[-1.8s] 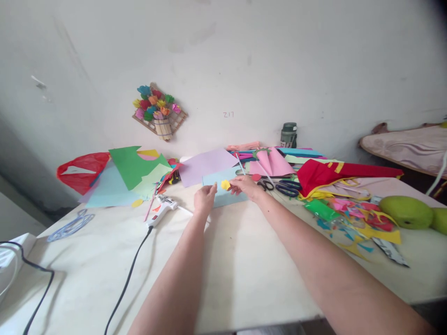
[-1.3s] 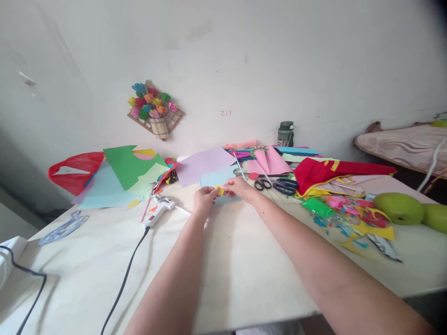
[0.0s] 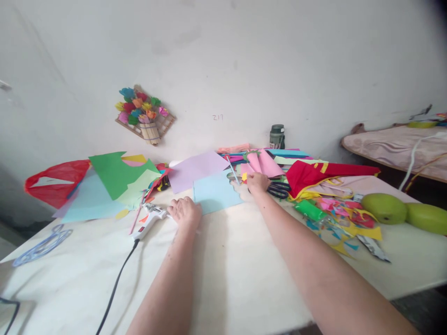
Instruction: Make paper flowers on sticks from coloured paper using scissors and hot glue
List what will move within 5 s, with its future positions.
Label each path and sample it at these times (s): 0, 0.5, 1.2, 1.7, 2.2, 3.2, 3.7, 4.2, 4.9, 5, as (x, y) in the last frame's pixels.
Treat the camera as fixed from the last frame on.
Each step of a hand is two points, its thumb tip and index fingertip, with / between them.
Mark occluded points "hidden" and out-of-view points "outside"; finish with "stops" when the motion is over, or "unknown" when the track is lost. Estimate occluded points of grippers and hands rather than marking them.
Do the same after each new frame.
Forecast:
light blue paper sheet: (217, 192) (215, 190) (222, 195) (224, 198) (216, 185) (193, 181) (186, 176) (190, 181) (186, 193) (186, 193)
small black-handled scissors: (249, 189) (249, 189) hidden hidden hidden (217, 187) (233, 202) (218, 204) (214, 206) (214, 207)
left hand: (197, 204)/(191, 205) (198, 201)/(193, 197) (204, 204)/(202, 200) (207, 206)/(206, 203) (197, 196)/(195, 194) (198, 191)/(197, 190) (194, 189)/(192, 186) (195, 189)/(193, 187) stops
right hand: (250, 176)/(249, 178) (249, 176)/(249, 178) (250, 185)/(252, 182) (255, 176)/(256, 165) unknown

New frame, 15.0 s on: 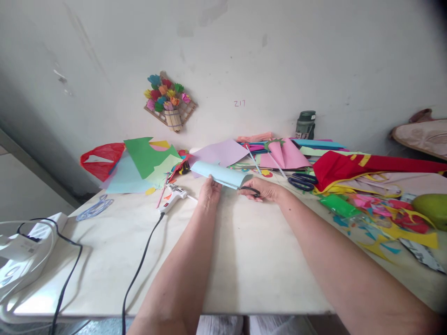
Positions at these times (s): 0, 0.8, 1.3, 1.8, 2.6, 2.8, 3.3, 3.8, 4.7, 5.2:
right hand: (239, 194)/(247, 195) (240, 194)/(249, 196) (241, 194)/(248, 196) (242, 196)/(249, 195) (238, 195)/(244, 184) (237, 194)/(244, 182) (236, 196)/(236, 194) (238, 193)/(243, 198) stops

